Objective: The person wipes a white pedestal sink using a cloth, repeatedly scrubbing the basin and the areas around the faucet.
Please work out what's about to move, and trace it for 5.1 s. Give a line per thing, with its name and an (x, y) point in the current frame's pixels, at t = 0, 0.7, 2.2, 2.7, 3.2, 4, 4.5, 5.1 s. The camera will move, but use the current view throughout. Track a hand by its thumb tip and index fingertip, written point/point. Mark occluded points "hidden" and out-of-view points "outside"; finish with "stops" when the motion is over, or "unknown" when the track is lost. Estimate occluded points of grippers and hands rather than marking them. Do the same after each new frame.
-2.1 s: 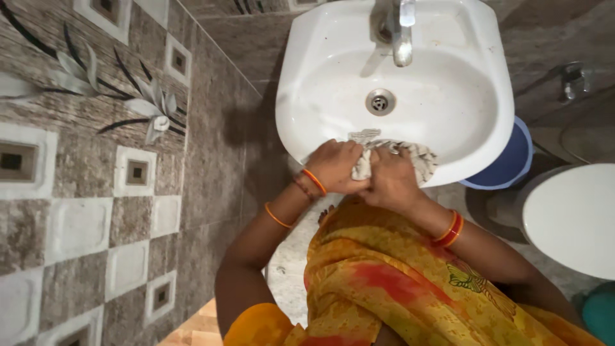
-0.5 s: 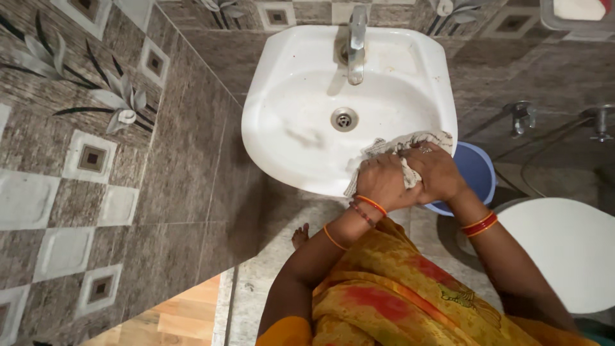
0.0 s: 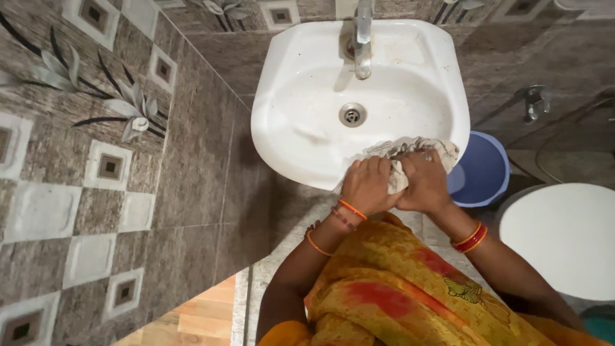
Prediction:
off-white striped cloth: (401, 163) (335, 168) (421, 150) (416, 150) (409, 151) (416, 139) (394, 157) (298, 150)
left hand: (401, 185)/(387, 166) (320, 191)/(308, 167) (434, 178)/(411, 150) (426, 175)/(403, 154) (411, 176)/(403, 159) (444, 165)/(417, 137) (409, 182)/(394, 161) (289, 168)/(284, 143)
right hand: (397, 190)/(396, 161) (317, 195)/(323, 166) (507, 292)/(472, 226) (478, 308)/(459, 238) (398, 184)/(392, 140) (428, 150)/(417, 128) (398, 170)/(395, 147) (281, 160)/(292, 134)

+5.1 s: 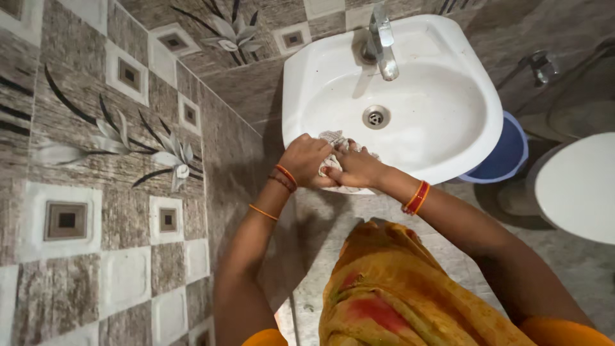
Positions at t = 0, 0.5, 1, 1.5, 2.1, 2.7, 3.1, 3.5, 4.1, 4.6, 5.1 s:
off-white striped cloth: (339, 160) (347, 161) (411, 163) (458, 137) (428, 160) (358, 168) (357, 171) (390, 176) (463, 144) (429, 159) (356, 167)
left hand: (336, 178)/(327, 156) (354, 176)/(338, 159) (428, 181)/(405, 163) (473, 160)/(455, 139) (421, 188)/(421, 155) (355, 191)/(349, 159) (360, 190)/(353, 163) (398, 192)/(386, 168) (473, 166)/(461, 143) (424, 185)/(421, 159) (357, 192)/(346, 163)
right hand: (325, 172)/(327, 146) (349, 169)/(352, 158) (425, 181)/(419, 152) (470, 153)/(459, 130) (425, 187)/(431, 153) (355, 192)/(356, 157) (364, 196)/(360, 162) (399, 196)/(393, 165) (481, 172)/(468, 135) (427, 186)/(431, 150) (349, 187)/(357, 158)

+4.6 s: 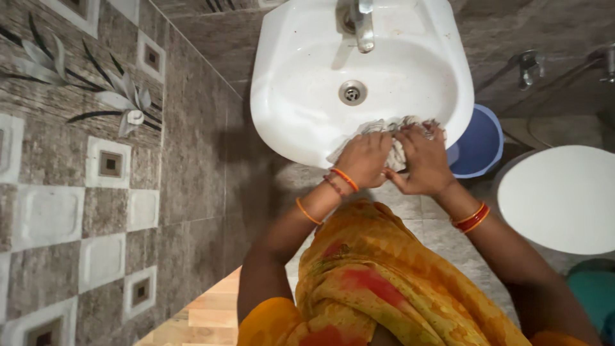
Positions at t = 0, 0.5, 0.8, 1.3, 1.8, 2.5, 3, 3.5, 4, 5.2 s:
off-white striped cloth: (392, 142) (317, 143) (312, 142) (372, 151) (413, 144) (345, 156) (319, 140) (366, 147) (423, 135) (314, 142)
left hand: (385, 169)/(385, 142) (314, 168)/(306, 137) (314, 167)/(307, 136) (373, 180)/(357, 144) (413, 171)/(415, 136) (338, 175)/(337, 147) (311, 158)/(306, 136) (370, 168)/(353, 141) (445, 161)/(424, 139) (306, 169)/(300, 138)
right hand: (386, 170)/(395, 133) (306, 162)/(320, 133) (308, 163)/(321, 134) (373, 186)/(373, 152) (423, 171)/(420, 125) (331, 176)/(341, 139) (306, 157)/(323, 136) (365, 165)/(368, 140) (442, 140)/(435, 122) (307, 159)/(318, 139)

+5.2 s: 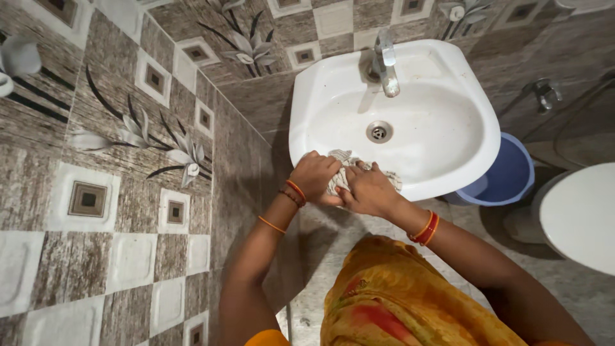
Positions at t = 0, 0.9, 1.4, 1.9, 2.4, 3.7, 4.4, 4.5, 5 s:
off-white striped cloth: (348, 174) (408, 181) (450, 163) (437, 170) (361, 178) (451, 167) (439, 172) (427, 178) (370, 186)
left hand: (342, 199)/(335, 171) (418, 208)/(400, 176) (466, 188)/(448, 165) (441, 189)/(432, 169) (358, 201)/(350, 174) (471, 192)/(445, 169) (436, 195)/(427, 169) (420, 205)/(414, 173) (367, 210)/(360, 179)
right hand: (342, 190)/(350, 171) (423, 207)/(412, 177) (469, 172)/(456, 151) (445, 188)/(444, 161) (360, 197)/(363, 168) (470, 179)/(457, 154) (444, 194)/(443, 164) (427, 203)/(428, 172) (371, 209)/(373, 176)

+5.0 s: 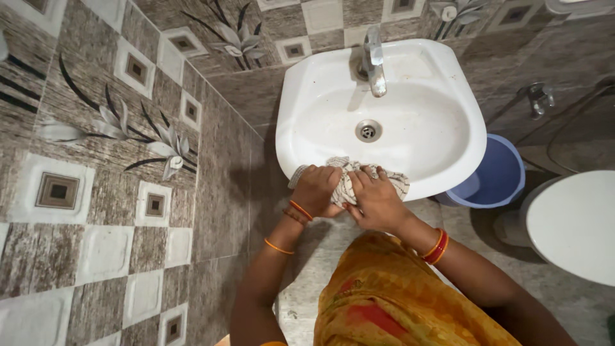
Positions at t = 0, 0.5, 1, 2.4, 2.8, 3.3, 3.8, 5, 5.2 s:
off-white striped cloth: (349, 182) (363, 176) (434, 161) (336, 173) (360, 176) (435, 161) (431, 160) (339, 170) (353, 174)
left hand: (344, 205)/(339, 173) (369, 198)/(352, 166) (446, 185)/(428, 164) (333, 199)/(325, 168) (364, 198)/(349, 167) (453, 186)/(431, 167) (435, 185)/(423, 164) (335, 185)/(326, 169) (360, 192)/(343, 169)
right hand: (348, 204)/(352, 171) (374, 198)/(368, 172) (455, 178)/(441, 151) (331, 196)/(340, 164) (364, 194)/(362, 166) (456, 179)/(440, 152) (437, 182)/(431, 154) (336, 182)/(347, 175) (358, 191)/(358, 172)

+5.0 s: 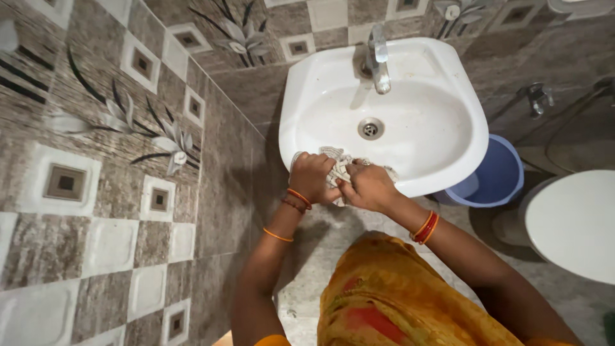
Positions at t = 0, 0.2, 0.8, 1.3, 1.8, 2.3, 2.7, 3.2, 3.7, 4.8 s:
off-white striped cloth: (344, 171) (358, 175) (433, 170) (430, 169) (369, 180) (358, 180) (391, 179) (452, 159) (440, 168) (371, 178)
left hand: (340, 186)/(331, 170) (365, 193)/(348, 170) (446, 194)/(432, 168) (433, 197)/(424, 172) (364, 200)/(359, 176) (355, 201)/(350, 176) (393, 201)/(378, 176) (462, 186)/(446, 153) (437, 191)/(430, 162) (378, 201)/(362, 168)
right hand: (341, 183)/(352, 176) (364, 192)/(363, 174) (455, 196)/(440, 159) (440, 197)/(429, 162) (367, 203)/(367, 170) (363, 205)/(360, 171) (401, 198)/(392, 170) (463, 177)/(449, 152) (440, 193)/(433, 163) (372, 197)/(370, 167)

